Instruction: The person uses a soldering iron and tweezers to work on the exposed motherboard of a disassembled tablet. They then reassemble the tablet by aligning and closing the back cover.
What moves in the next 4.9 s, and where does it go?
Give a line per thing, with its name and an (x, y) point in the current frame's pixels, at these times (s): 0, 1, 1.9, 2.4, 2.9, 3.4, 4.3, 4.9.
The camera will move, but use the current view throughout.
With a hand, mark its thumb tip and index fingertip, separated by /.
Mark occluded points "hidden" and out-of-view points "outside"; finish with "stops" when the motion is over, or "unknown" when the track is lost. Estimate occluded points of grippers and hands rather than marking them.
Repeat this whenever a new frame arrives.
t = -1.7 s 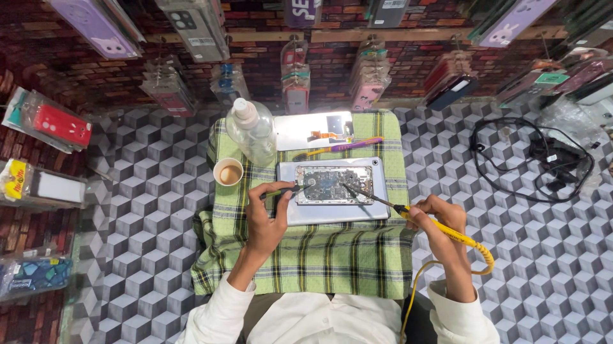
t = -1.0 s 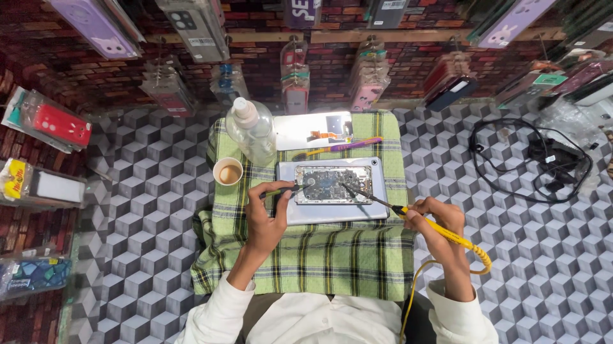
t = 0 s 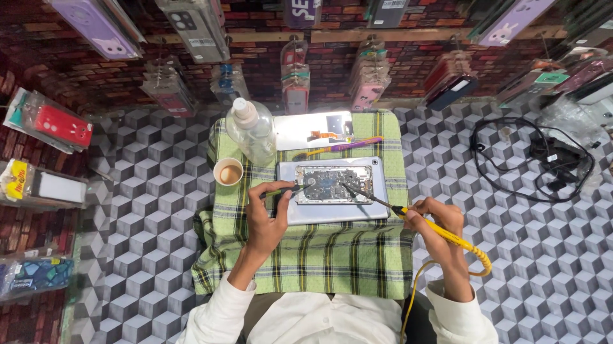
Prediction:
yellow soldering iron: (410, 214) (404, 211) (402, 212) (403, 210) (404, 210) (403, 210) (397, 213) (402, 210)
dark tweezers: (284, 191) (286, 192) (288, 187) (305, 181) (307, 179) (310, 182) (305, 181) (291, 192)
left hand: (289, 193)/(274, 187) (291, 193)/(276, 186) (292, 187)/(276, 184) (308, 177)/(294, 180) (309, 175)/(293, 176) (311, 179)/(299, 184) (306, 183)/(292, 191) (288, 195)/(272, 202)
right hand: (412, 214)/(412, 217) (404, 210)/(406, 210) (401, 210)/(403, 214) (403, 210)/(403, 212) (402, 210)/(403, 212) (400, 211)/(402, 212) (394, 211)/(395, 215) (400, 210)/(400, 212)

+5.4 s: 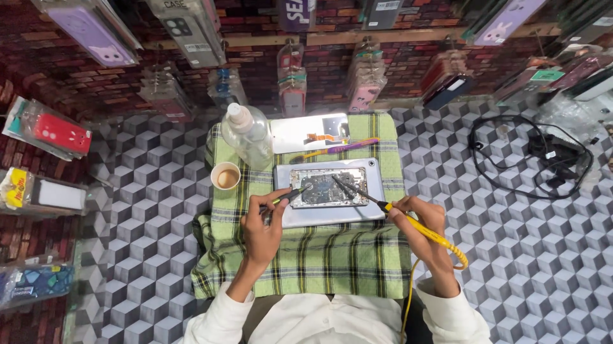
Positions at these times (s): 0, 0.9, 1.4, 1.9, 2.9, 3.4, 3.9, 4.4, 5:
yellow soldering iron: (396, 211) (407, 214) (408, 214) (407, 216) (408, 219) (401, 216) (398, 215) (396, 214) (401, 213)
right hand: (395, 212)/(396, 211) (407, 216)/(410, 213) (409, 216)/(411, 215) (407, 218)/(409, 217) (406, 218)/(410, 217) (399, 216)/(402, 211) (395, 215)/(399, 211) (392, 214)/(395, 211) (399, 212)/(403, 208)

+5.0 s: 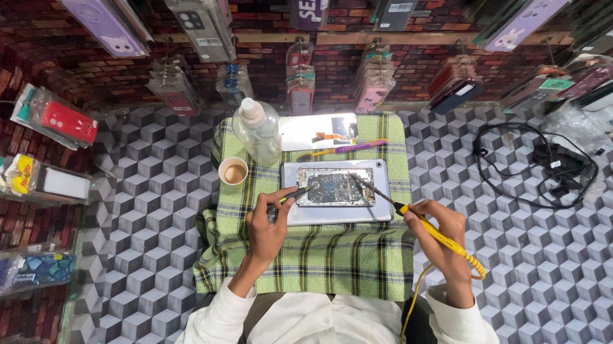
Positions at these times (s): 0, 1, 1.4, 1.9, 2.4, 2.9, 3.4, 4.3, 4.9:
right hand: (408, 213)/(412, 210) (413, 213)/(418, 211) (418, 213)/(422, 211) (416, 213)/(422, 212) (416, 213)/(422, 210) (415, 214)/(419, 210) (414, 213)/(417, 210) (417, 214)/(421, 212) (420, 215)/(425, 214)

